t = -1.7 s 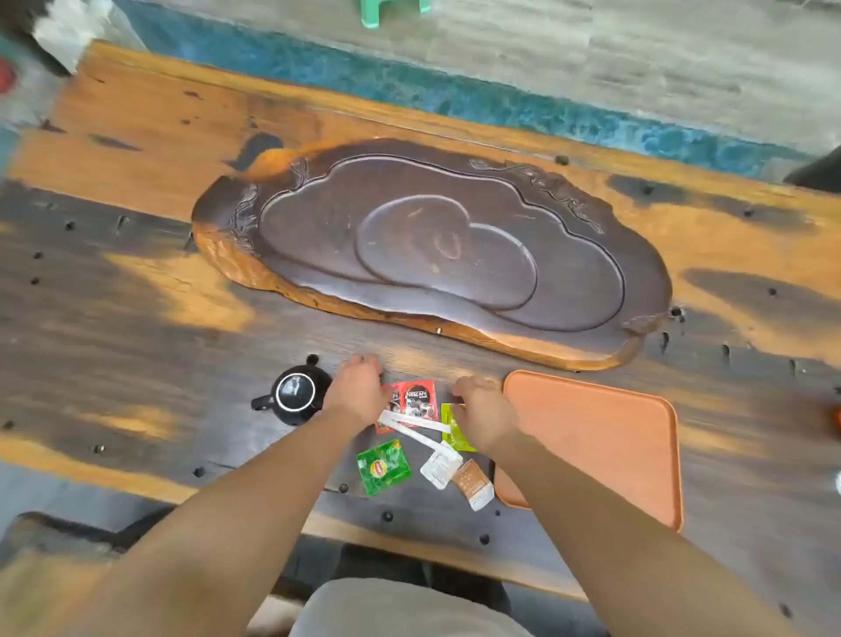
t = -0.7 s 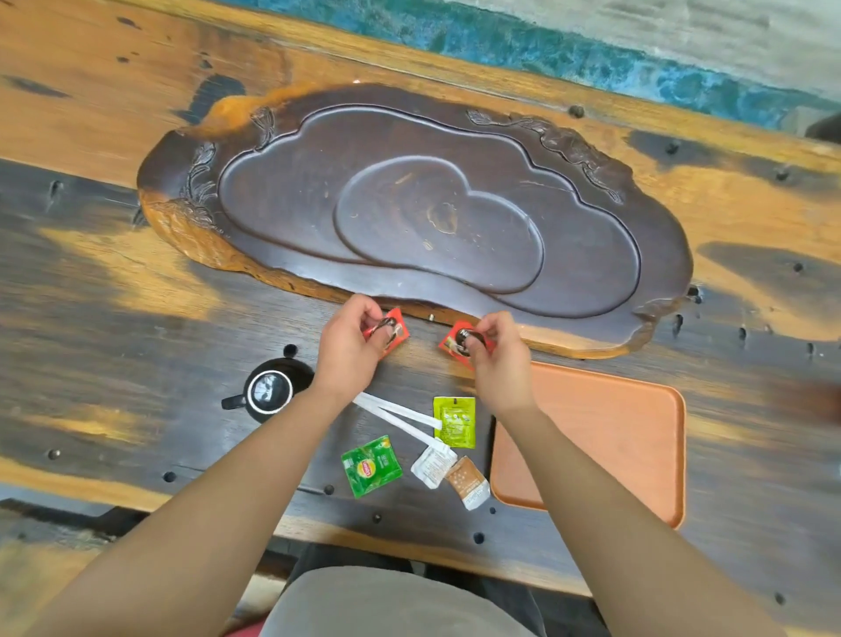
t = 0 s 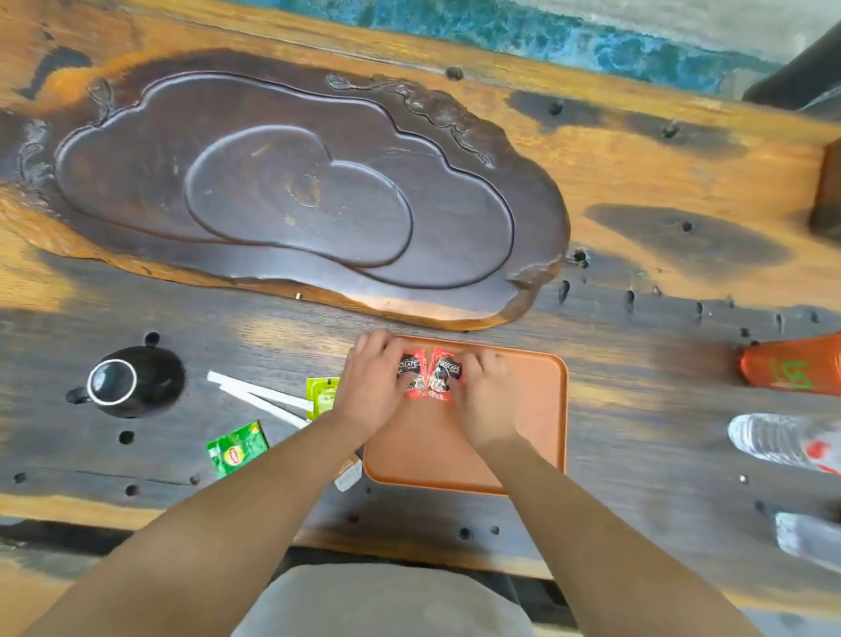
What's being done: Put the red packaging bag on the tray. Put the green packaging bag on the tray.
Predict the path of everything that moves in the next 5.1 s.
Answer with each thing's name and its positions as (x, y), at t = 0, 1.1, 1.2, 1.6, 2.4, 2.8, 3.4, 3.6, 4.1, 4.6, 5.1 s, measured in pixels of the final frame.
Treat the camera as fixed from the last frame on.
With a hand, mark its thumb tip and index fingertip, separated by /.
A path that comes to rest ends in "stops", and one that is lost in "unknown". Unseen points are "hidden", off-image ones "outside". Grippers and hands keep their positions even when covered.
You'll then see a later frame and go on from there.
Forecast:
dark green Lipton tea packet: (238, 450) (238, 450) (238, 450) (231, 452) (257, 412) (368, 433) (401, 431) (402, 429) (399, 419) stops
lime green Lipton tea packet: (325, 397) (325, 397) (325, 397) (324, 399) (357, 388) (442, 421) (450, 432) (447, 429) (442, 420) stops
brown and white sugar packet: (348, 473) (348, 473) (348, 473) (348, 473) (348, 473) (348, 473) (348, 473) (348, 473) (348, 473) (348, 473) (335, 461)
left hand: (411, 374)/(407, 351) (332, 407)/(331, 380) (281, 421)/(271, 399) (243, 462)/(213, 439) (266, 399)/(263, 387) (375, 421)/(381, 411) (398, 439)/(399, 414) (395, 453)/(402, 421) (393, 440)/(404, 409) (327, 441)/(318, 431) (300, 458)/(291, 454)
right hand: (456, 382)/(458, 364) (392, 397)/(388, 377) (359, 403)/(359, 383) (315, 412)/(336, 378) (353, 404)/(361, 408) (447, 440)/(440, 421) (460, 454)/(459, 425) (455, 452)/(453, 421) (447, 442)/(448, 412) (398, 449)/(399, 438) (340, 472)/(348, 456)

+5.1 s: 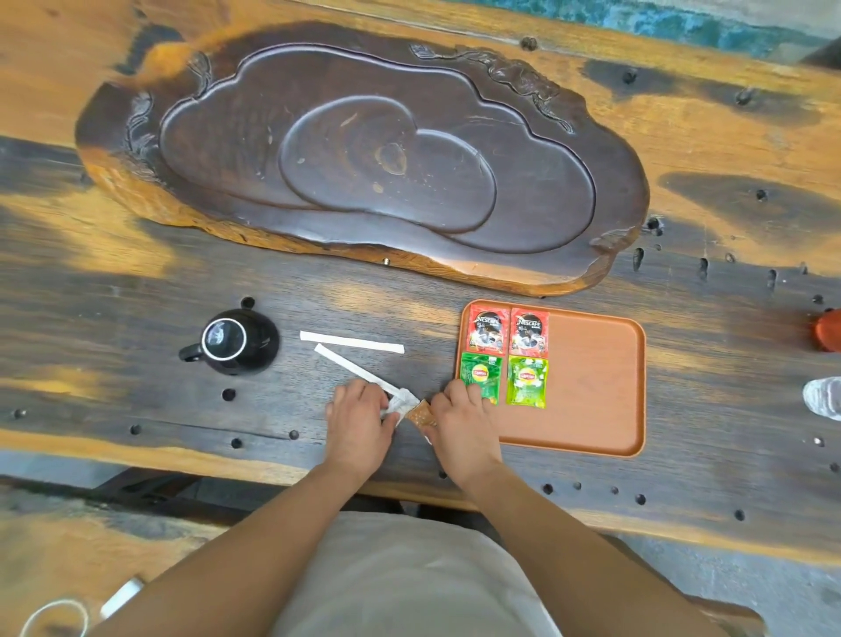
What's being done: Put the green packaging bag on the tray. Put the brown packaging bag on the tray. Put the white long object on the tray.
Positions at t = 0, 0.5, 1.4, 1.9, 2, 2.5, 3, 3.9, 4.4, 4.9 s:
brown and white sugar packet: (398, 406) (372, 409) (399, 410) (499, 424) stops
brown and white sugar packet: (423, 419) (423, 411) (523, 420) (531, 424) (531, 424) (531, 425) (529, 425) stops
white paper-wrapped stick: (352, 341) (352, 341) (352, 341) (352, 341) (352, 341) (352, 341) (352, 341) (352, 337) (403, 331) (602, 378)
white paper-wrapped stick: (361, 372) (361, 372) (361, 372) (361, 372) (361, 372) (361, 372) (361, 372) (321, 380) (342, 363) (533, 371)
left hand: (393, 415)/(386, 411) (362, 424)/(371, 408) (386, 405)/(397, 396) (486, 421)/(485, 420) (487, 415)/(482, 423) (482, 414)/(469, 408) (464, 402)/(441, 397) (334, 381)/(314, 385) (337, 378)/(336, 376) (522, 386)/(526, 374)
right hand: (431, 428)/(438, 414) (436, 420)/(431, 416) (524, 421)/(529, 412) (530, 426)/(546, 412) (529, 425)/(547, 412) (530, 427)/(552, 414) (525, 414)/(543, 404) (394, 348)/(388, 337) (429, 363)/(420, 360) (600, 413)/(602, 413)

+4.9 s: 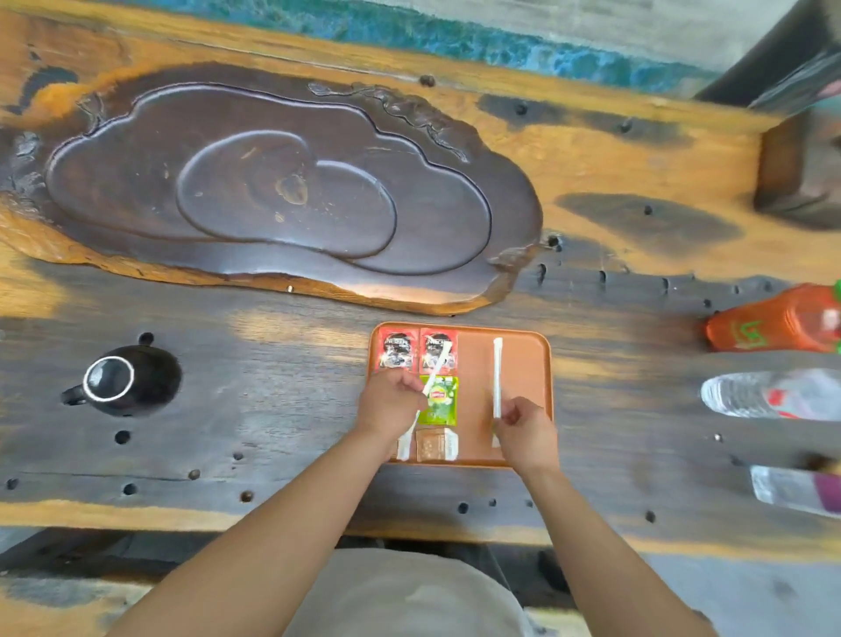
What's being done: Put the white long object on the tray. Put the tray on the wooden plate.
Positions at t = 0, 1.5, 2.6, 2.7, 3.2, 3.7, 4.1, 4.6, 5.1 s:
white paper-wrapped stick: (497, 391) (517, 399) (443, 216) stops
white paper-wrapped stick: (426, 390) (478, 397) (405, 210) stops
orange rectangular tray: (460, 395) (460, 395) (443, 396) (432, 385) (385, 254) (384, 206) stops
left hand: (421, 406)/(423, 394) (486, 430)/(485, 365) (336, 415)/(350, 390) (319, 408)/(333, 382) (268, 277)/(282, 251) (277, 222)/(298, 202) (277, 214)/(284, 199) (123, 366)/(85, 341) (151, 414)/(110, 365)
right hand: (504, 426)/(503, 427) (514, 424)/(520, 367) (554, 429)/(537, 397) (546, 415)/(529, 386) (499, 288)/(485, 261) (496, 244)/(472, 227) (487, 243)/(479, 227) (261, 392)/(295, 335) (249, 394)/(290, 333)

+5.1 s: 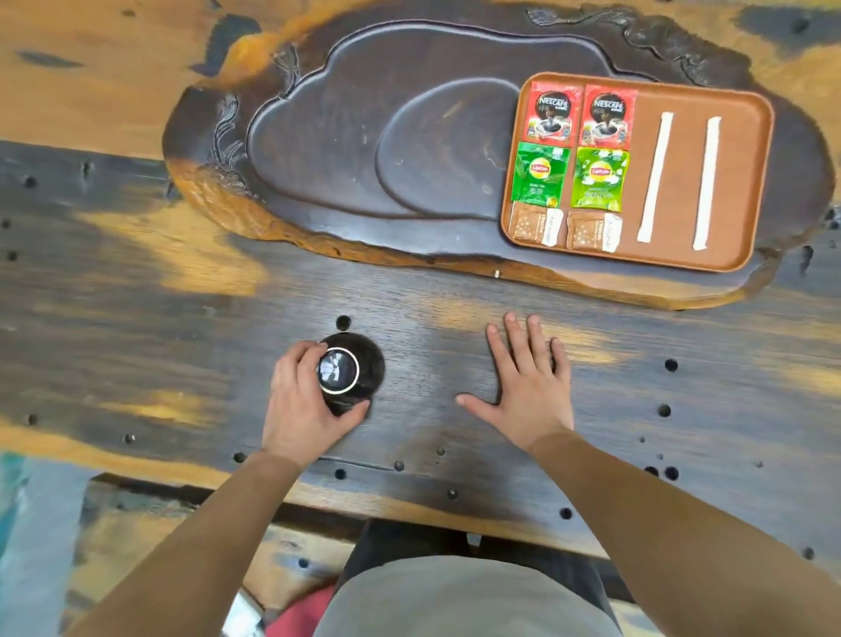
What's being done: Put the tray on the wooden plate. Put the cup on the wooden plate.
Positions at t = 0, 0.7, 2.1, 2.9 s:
black cup with white interior: (347, 368) (426, 359) (440, 181) (471, 126)
left hand: (365, 404)/(324, 351) (393, 308)/(387, 340) (404, 205)/(409, 167) (437, 140)/(447, 106)

